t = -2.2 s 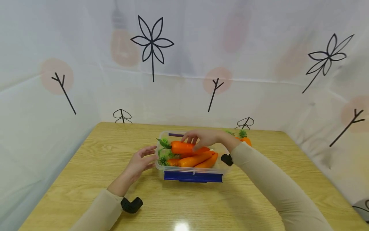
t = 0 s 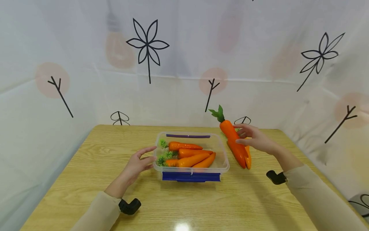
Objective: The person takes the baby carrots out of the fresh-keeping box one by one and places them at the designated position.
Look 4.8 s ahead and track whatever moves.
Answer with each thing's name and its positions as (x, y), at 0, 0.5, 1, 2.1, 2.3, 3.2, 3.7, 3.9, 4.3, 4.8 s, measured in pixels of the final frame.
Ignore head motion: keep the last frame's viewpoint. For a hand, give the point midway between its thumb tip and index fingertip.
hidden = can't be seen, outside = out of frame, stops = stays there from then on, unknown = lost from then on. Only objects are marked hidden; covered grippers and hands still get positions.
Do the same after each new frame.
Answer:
toy carrot with broad green leaves: (232, 135) (248, 144) (253, 147) (254, 151) (254, 152) (251, 149) stops
right hand: (239, 135) (250, 138) (258, 141) (262, 149) (262, 150) (263, 145) (260, 137) (256, 134) (246, 133) (230, 136)

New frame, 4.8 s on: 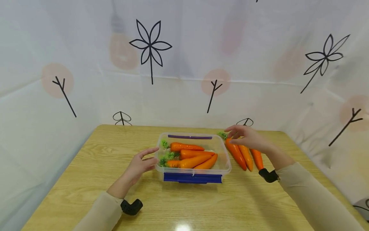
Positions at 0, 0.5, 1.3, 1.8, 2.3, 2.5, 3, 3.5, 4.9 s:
thick light-orange toy carrot: (193, 161) (193, 161) (193, 161) (193, 161) (192, 161) (191, 161) (191, 160) (196, 152) (230, 135)
right hand: (232, 138) (220, 141) (199, 149) (196, 160) (195, 161) (195, 161) (194, 157) (200, 147) (237, 131)

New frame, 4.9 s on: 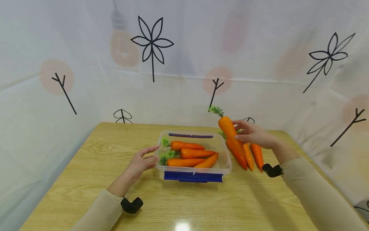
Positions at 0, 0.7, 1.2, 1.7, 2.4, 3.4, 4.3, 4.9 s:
thick light-orange toy carrot: (232, 134) (249, 134) (261, 140) (267, 149) (262, 154) (263, 150) stops
right hand: (239, 130) (258, 131) (270, 137) (275, 145) (269, 152) (266, 129) (238, 123) (220, 127)

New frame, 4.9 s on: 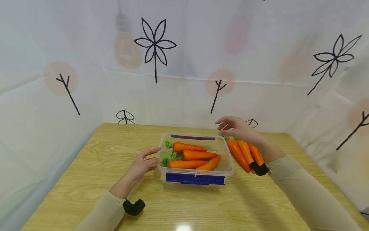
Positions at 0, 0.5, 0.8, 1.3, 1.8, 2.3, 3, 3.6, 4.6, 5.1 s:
orange toy carrot with feathery top: (197, 155) (197, 155) (197, 155) (197, 155) (197, 155) (194, 157) (195, 153) (202, 148) (225, 143) (239, 141)
right hand: (222, 129) (208, 136) (203, 138) (198, 146) (198, 154) (195, 156) (197, 153) (203, 147) (228, 141) (242, 139)

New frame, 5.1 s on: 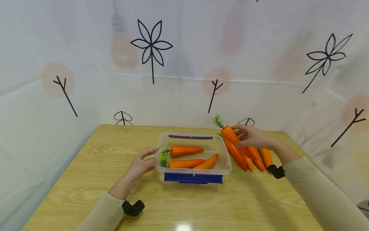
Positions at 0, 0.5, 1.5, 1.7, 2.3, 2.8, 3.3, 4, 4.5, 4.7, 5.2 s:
orange toy carrot with feathery top: (235, 139) (247, 142) (267, 147) (270, 149) (274, 153) (271, 154) (270, 153) (269, 150) stops
left hand: (163, 155) (163, 155) (163, 155) (163, 155) (163, 154) (164, 156) (164, 159) (164, 162) stops
right hand: (239, 137) (252, 139) (274, 143) (276, 144) (283, 149) (280, 150) (278, 151) (276, 135) (255, 126) (247, 125) (232, 125)

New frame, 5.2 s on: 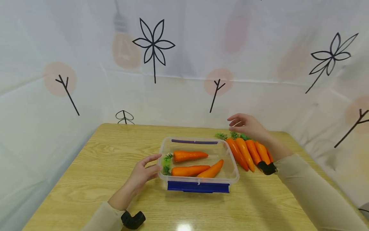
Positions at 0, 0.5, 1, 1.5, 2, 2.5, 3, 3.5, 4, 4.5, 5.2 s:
orange toy carrot with light-green top: (188, 156) (188, 156) (188, 156) (188, 156) (188, 158) (189, 159) (191, 153) (199, 148) (212, 140) (228, 139) (244, 152)
right hand: (234, 126) (217, 131) (201, 141) (194, 152) (192, 158) (192, 159) (194, 152) (201, 146) (217, 138) (233, 138) (249, 146)

